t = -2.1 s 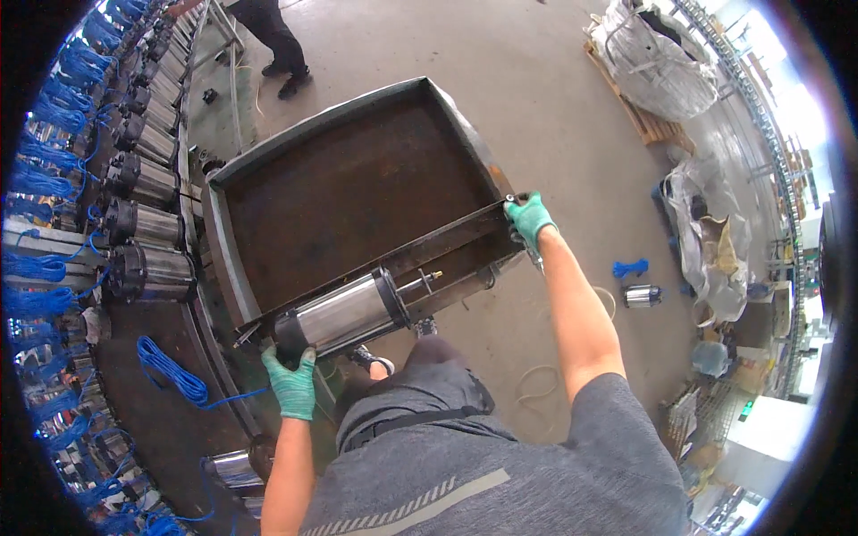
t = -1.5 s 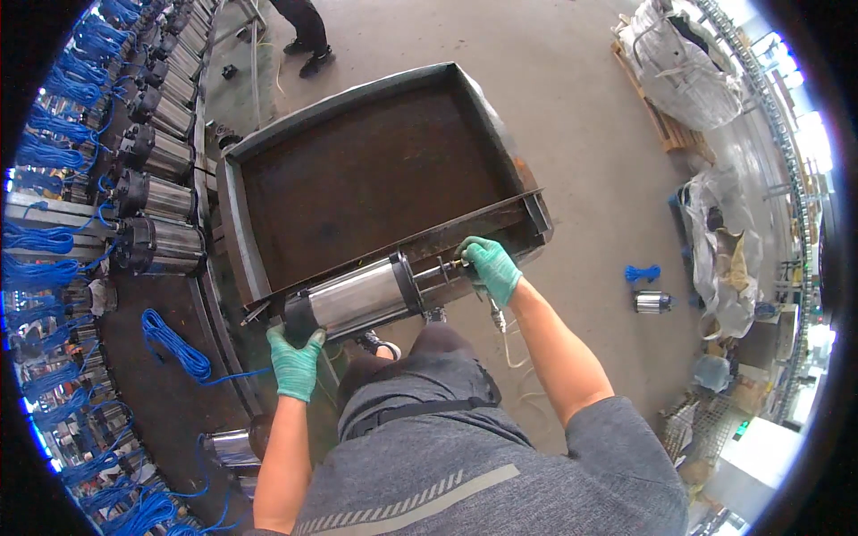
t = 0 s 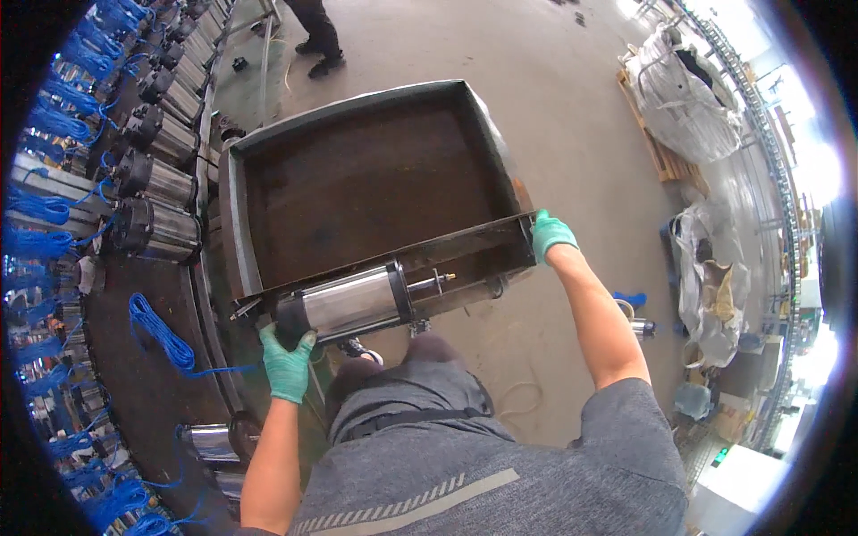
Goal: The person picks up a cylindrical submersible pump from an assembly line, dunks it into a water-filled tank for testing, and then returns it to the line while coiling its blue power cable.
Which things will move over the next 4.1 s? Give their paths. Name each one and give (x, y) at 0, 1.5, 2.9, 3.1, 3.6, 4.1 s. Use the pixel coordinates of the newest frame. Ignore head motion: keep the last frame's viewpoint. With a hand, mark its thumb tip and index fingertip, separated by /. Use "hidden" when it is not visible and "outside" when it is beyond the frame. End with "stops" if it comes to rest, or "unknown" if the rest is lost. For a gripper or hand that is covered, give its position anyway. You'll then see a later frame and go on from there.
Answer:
metal air inflator nozzle with hose: (536, 228) (535, 249) stops
left hand: (311, 335)/(280, 321) (252, 323)/(263, 325) (279, 331)/(274, 301) (287, 333)/(279, 303) (272, 326)/(285, 307) (286, 327)/(284, 314)
right hand: (540, 227)/(543, 222) (370, 277)/(372, 265) (371, 274)/(379, 265) (371, 273)/(380, 265) unknown

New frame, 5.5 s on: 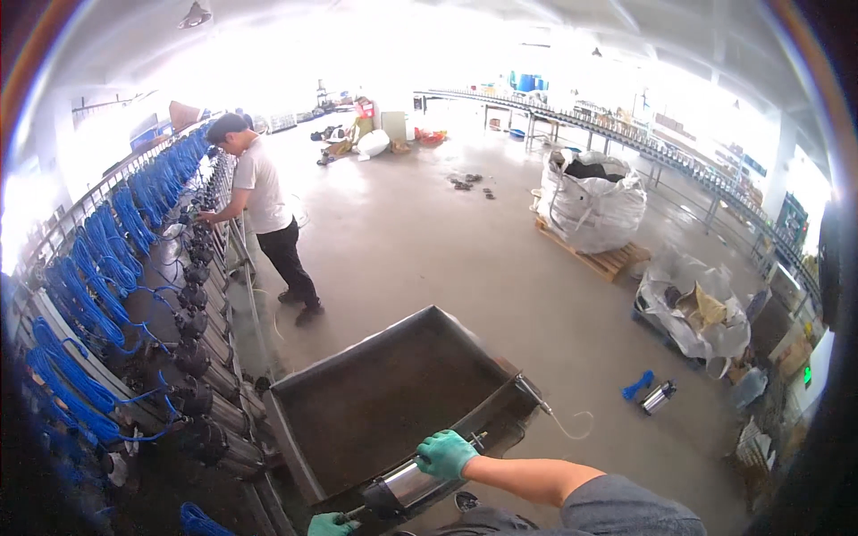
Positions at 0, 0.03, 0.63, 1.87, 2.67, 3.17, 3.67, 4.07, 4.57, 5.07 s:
metal air inflator nozzle with hose: (531, 393) (531, 393) (531, 393) (531, 393) (531, 393) (531, 393) (531, 393) (531, 393) (520, 391) (387, 517)
left hand: (357, 523)/(351, 524) (359, 523)/(351, 525) (352, 516)/(343, 508) (347, 523)/(350, 516) (340, 513)/(347, 517) (351, 523)/(342, 519) (355, 528)/(341, 525) (350, 532)/(326, 517) (337, 527)/(308, 514) (353, 502)/(361, 494)

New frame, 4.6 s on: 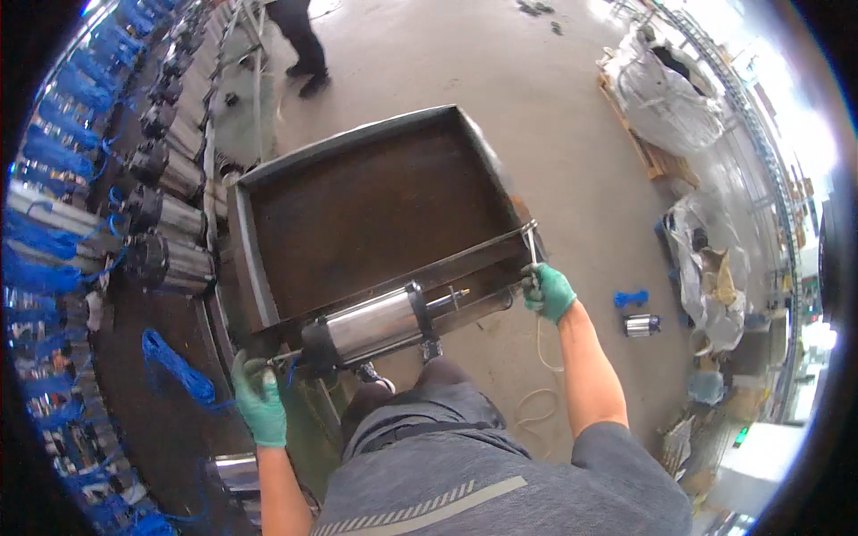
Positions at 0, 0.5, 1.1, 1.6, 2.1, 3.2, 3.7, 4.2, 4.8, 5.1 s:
metal air inflator nozzle with hose: (532, 255) (320, 375) (279, 383) (277, 381) (277, 378) (335, 343) (558, 256) (536, 249) stops
thin metal lifting hook: (504, 301) (504, 301) (504, 301) (504, 301) (504, 301) (504, 301) (504, 301) (514, 300) (569, 282) (483, 253)
left hand: (272, 370)/(245, 348) (285, 352)/(299, 340) (265, 348)/(279, 358) (271, 345)/(284, 356) (275, 346)/(283, 360) (283, 308)/(301, 303) (327, 328)/(336, 323) (266, 402)/(262, 398) (292, 404)/(278, 389) (266, 386)/(260, 385)
right hand: (533, 266)/(526, 273) (356, 390)/(348, 370) (396, 307)/(396, 289) (397, 306)/(396, 289) (397, 306)/(396, 288) (385, 372)/(371, 337) (563, 279)/(568, 275) (516, 301)/(523, 293) (578, 266)/(576, 250) (533, 249)/(535, 230)

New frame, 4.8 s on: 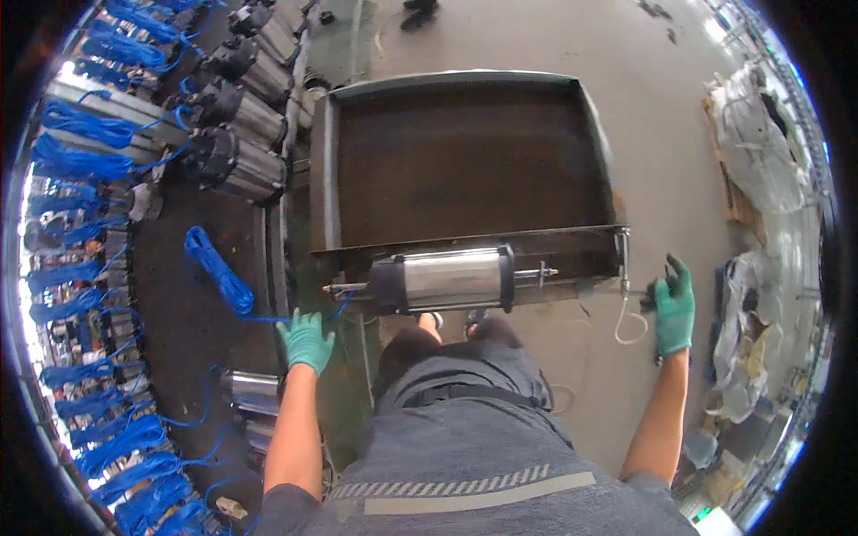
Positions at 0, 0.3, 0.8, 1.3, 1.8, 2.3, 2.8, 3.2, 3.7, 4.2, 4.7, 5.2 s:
steel submersible pump with black end caps: (446, 279) (446, 279) (446, 279) (446, 279) (444, 278) (423, 242) (431, 180) (446, 194) stops
coiled blue power cable: (220, 272) (218, 272) (243, 277) (244, 278) (244, 276) (222, 268) (233, 268) (241, 270) (246, 275) (253, 277) stops
thin metal lifting hook: (652, 295) (580, 237) (574, 241) (584, 272) (568, 270) (550, 216) (523, 158) (524, 174) (520, 187) (526, 185) (520, 188) (520, 188)
left hand: (329, 334)/(317, 316) (308, 311)/(301, 309) (348, 288)/(342, 291) (338, 303)/(335, 298) (332, 292)/(333, 300) (286, 245)/(293, 260) (333, 185)/(340, 193) (363, 190)/(366, 199) (356, 207)/(355, 213) (353, 212)/(349, 212) (353, 217)/(345, 212) (360, 218)/(348, 222)
right hand: (657, 280)/(660, 264) (621, 248)/(629, 229) (616, 263)/(612, 252) (603, 285)/(600, 281) (590, 290)/(575, 282) (611, 227)/(587, 219) (562, 165)/(546, 158) (548, 179)/(536, 175) (539, 196)/(534, 192) stops

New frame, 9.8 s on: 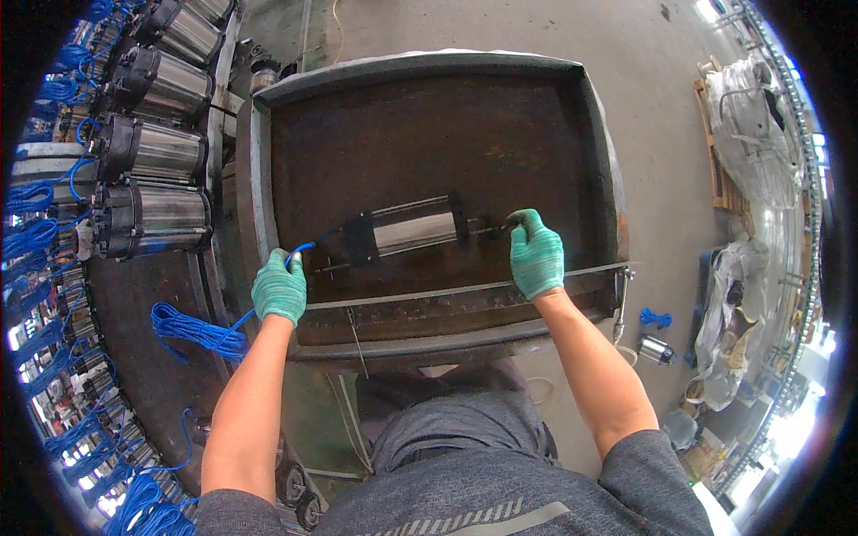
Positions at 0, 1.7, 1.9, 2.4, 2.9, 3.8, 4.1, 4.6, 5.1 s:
steel submersible pump with black end caps: (409, 229) (411, 228) (410, 228) (412, 227) (410, 228) (357, 311) (361, 320) (384, 357) (393, 350)
coiled blue power cable: (200, 332) (200, 332) (200, 331) (197, 333) (191, 332) (175, 389) (169, 388) (183, 368) (191, 365)
thin metal lifting hook: (503, 228) (507, 226) (509, 225) (510, 226) (502, 230) (513, 330) (525, 323) (523, 323) (534, 330)
left hand: (296, 253)/(287, 262) (298, 253)/(289, 262) (299, 252)/(290, 263) (299, 251)/(290, 260) (296, 228)/(298, 232) (145, 365)/(166, 372) (186, 414)/(199, 413) (272, 420)/(268, 413) (283, 401)/(277, 401)
right hand: (521, 226)/(515, 219) (523, 223)/(518, 217) (523, 223)/(519, 217) (527, 222)/(523, 213) (526, 222)/(520, 212) (564, 324)/(540, 310) (577, 320)/(555, 309) (552, 320)/(534, 312) (571, 325)/(555, 316)

